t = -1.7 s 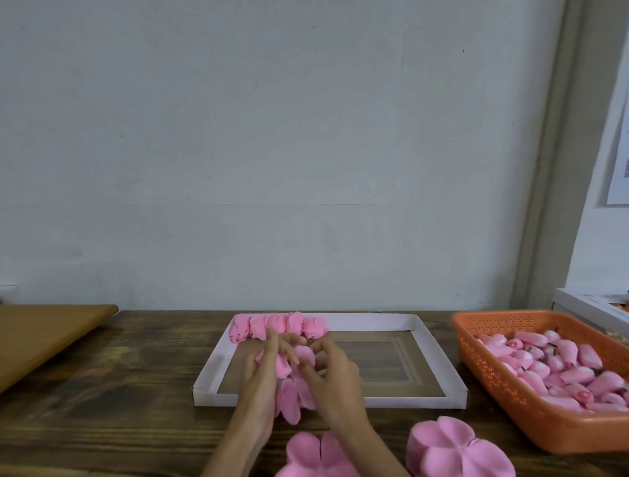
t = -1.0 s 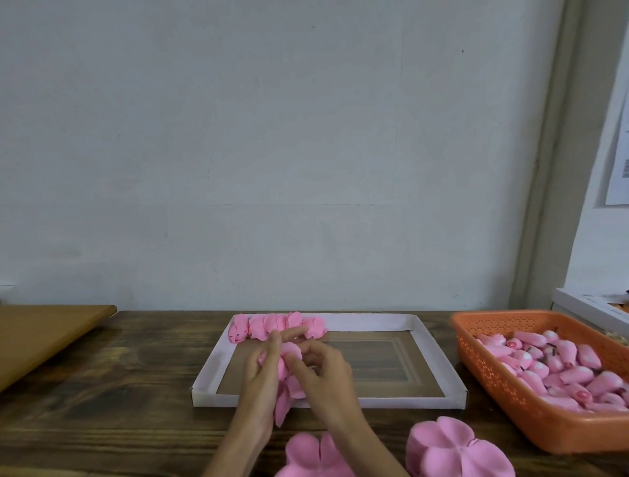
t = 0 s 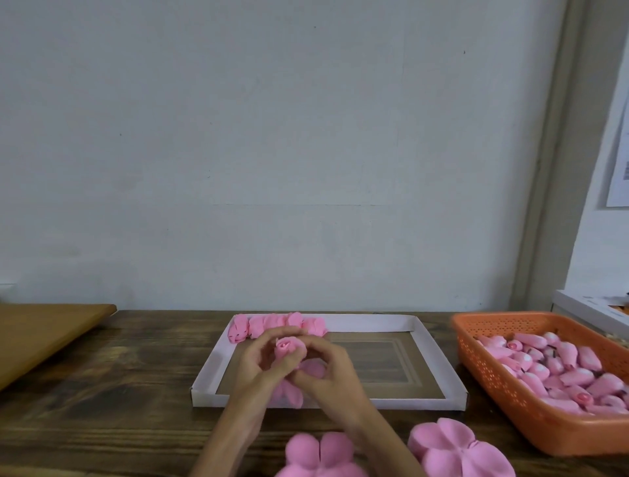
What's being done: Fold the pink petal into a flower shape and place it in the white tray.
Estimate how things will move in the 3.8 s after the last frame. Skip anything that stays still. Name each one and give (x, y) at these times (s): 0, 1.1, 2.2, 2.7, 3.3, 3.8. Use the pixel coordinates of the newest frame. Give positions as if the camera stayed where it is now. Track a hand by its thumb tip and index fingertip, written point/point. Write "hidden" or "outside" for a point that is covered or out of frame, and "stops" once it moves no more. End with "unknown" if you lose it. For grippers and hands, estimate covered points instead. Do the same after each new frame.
pink foam rose: (292, 362) (295, 348) (306, 352) (311, 358) (301, 353) (306, 348)
left hand: (301, 345)/(297, 331) (297, 350)/(288, 331) (304, 355)/(300, 339) (312, 356)/(306, 342) (297, 356)/(291, 341) (293, 342)/(289, 333)
right hand: (286, 361)/(282, 341) (308, 339)/(302, 329) (312, 336)/(318, 334) (317, 339)/(315, 344) (295, 361)/(296, 337) (301, 355)/(302, 334)

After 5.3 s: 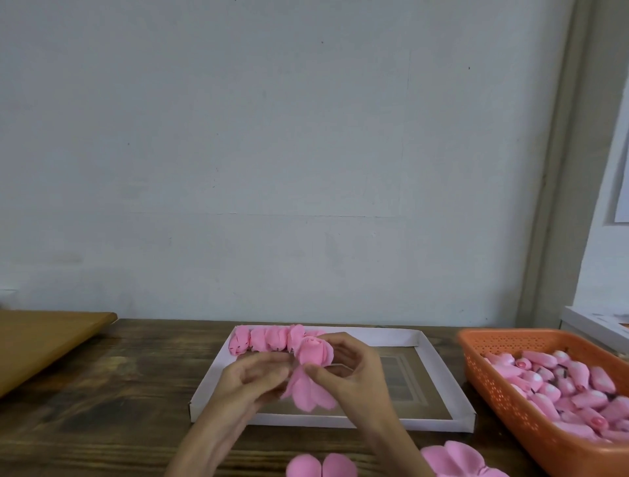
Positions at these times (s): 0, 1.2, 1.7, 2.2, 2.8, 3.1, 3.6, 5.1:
pink foam rose: (311, 364) (306, 372) (316, 359) (320, 355) (309, 366) (294, 375) (277, 391) (249, 388)
left hand: (293, 373)/(292, 355) (294, 351)/(299, 357) (297, 362)/(300, 351) (294, 360)/(294, 363) (281, 347)/(292, 354) (259, 338)/(288, 354) (238, 342)/(294, 357) (215, 352)/(254, 371)
right hand: (305, 369)/(311, 343) (301, 378)/(301, 355) (308, 365)/(318, 347) (313, 358)/(325, 342) (306, 371)/(314, 355) (292, 382)/(300, 363) (274, 406)/(276, 380) (256, 411)/(277, 394)

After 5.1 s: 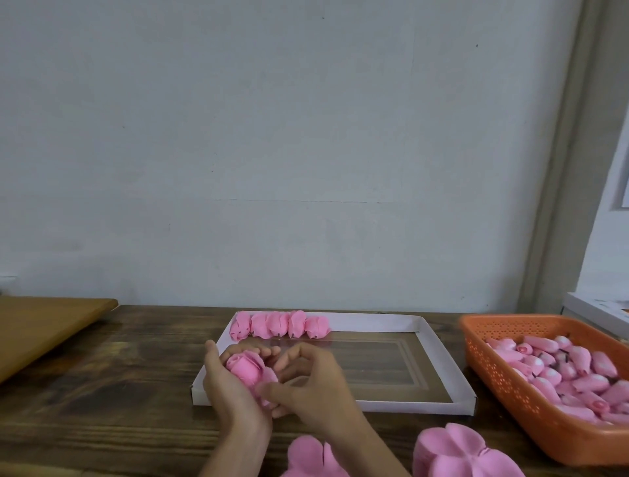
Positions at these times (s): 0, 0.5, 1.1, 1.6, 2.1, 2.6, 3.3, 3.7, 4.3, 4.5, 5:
pink foam rose: (250, 372) (249, 368) (254, 366) (261, 365) (251, 369) (257, 367) (253, 367) (255, 370) (268, 372) (269, 373) (286, 383)
left hand: (215, 336)/(255, 356) (216, 334)/(262, 357) (224, 330)/(266, 349) (237, 327)/(277, 344) (223, 331)/(262, 354) (231, 330)/(270, 356) (228, 331)/(268, 360) (232, 324)/(275, 345) (251, 322)/(291, 349) (248, 322)/(292, 346) (267, 330)/(304, 327)
right hand: (258, 394)/(278, 377) (258, 374)/(264, 374) (268, 362)/(265, 364) (262, 369)/(284, 362) (262, 392)/(262, 368) (269, 379)/(282, 373) (260, 392)/(265, 387) (262, 366)/(258, 343) (270, 386)/(261, 367) (270, 386)/(259, 360) (280, 400)/(275, 363)

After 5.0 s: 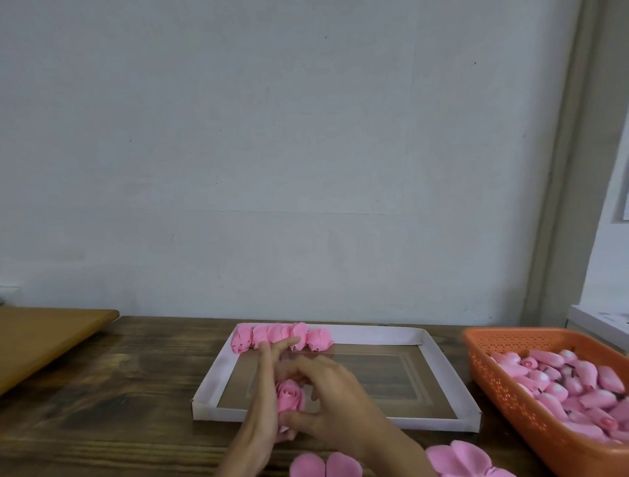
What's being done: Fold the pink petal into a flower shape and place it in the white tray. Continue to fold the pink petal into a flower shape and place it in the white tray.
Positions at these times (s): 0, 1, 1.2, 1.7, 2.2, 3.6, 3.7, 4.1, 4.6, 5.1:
pink foam rose: (288, 398) (330, 350) (326, 345) (336, 336) stops
pink five-lobed petal sheet: (325, 467) (325, 467) (325, 467) (325, 467) hidden hidden hidden (295, 365) (298, 367) (304, 367)
left hand: (269, 343)/(307, 340) (262, 354)/(282, 365) (271, 363)/(284, 365) (285, 363)/(290, 374) unknown
right hand: (282, 415)/(277, 377) (336, 362)/(335, 358) (329, 352)/(339, 340) (327, 319)/(348, 318) unknown

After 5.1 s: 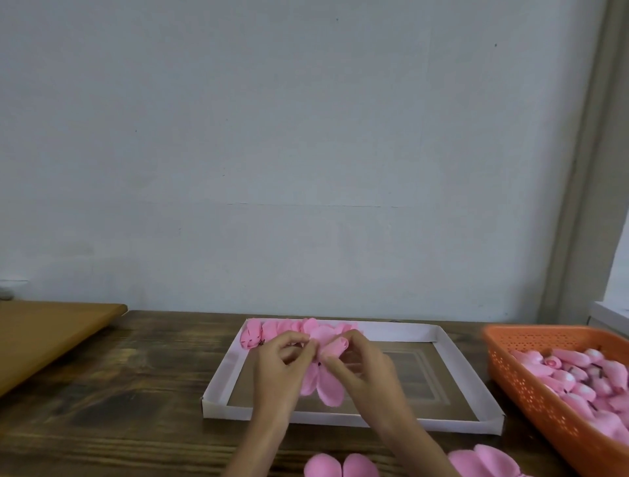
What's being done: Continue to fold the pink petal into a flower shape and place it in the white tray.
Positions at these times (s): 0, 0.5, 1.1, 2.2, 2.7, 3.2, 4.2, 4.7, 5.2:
pink five-lobed petal sheet: (322, 368) (330, 376) (327, 370) (314, 400) (311, 395) (301, 385) (316, 377) (300, 391) (299, 388)
pink foam bud: (334, 348) (337, 353) (344, 348) (320, 369) (305, 362) (291, 361) hidden hidden hidden
left hand: (316, 343)/(313, 341) (327, 345)/(329, 344) (328, 362)/(314, 338) (307, 330)/(327, 348) (298, 332)/(327, 359) (273, 330)/(305, 343) (289, 327)/(326, 354) (272, 332)/(304, 364) (268, 336)/(304, 363)
right hand: (323, 357)/(328, 350) (320, 361)/(338, 333) (332, 351)/(345, 349) (302, 387)/(309, 360) (305, 378)/(321, 383) (298, 395)/(303, 392) (306, 373)/(310, 367) (313, 400)/(307, 377) (307, 403)/(301, 385)

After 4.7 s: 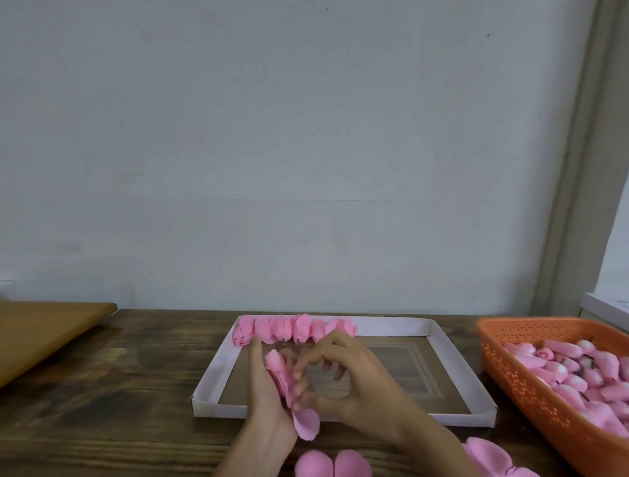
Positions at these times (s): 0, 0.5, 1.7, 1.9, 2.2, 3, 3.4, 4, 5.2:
pink five-lobed petal sheet: (290, 388) (289, 385) (286, 373) (281, 372) (281, 377) (280, 378) (285, 371) stops
left hand: (262, 329)/(295, 361) (259, 333)/(295, 360) (239, 333)/(290, 348) (238, 333)/(292, 342) (238, 335)/(290, 349) (240, 332)/(283, 361) (272, 325)/(291, 339) (280, 328)/(281, 330) (271, 318)/(295, 338)
right hand: (303, 397)/(297, 373) (297, 400)/(291, 382) (300, 366)/(307, 363) (291, 371)/(301, 349) (282, 390)/(281, 374) (279, 386)/(289, 366) (281, 381)/(301, 365) (287, 384)/(310, 351) (280, 385)/(286, 371)

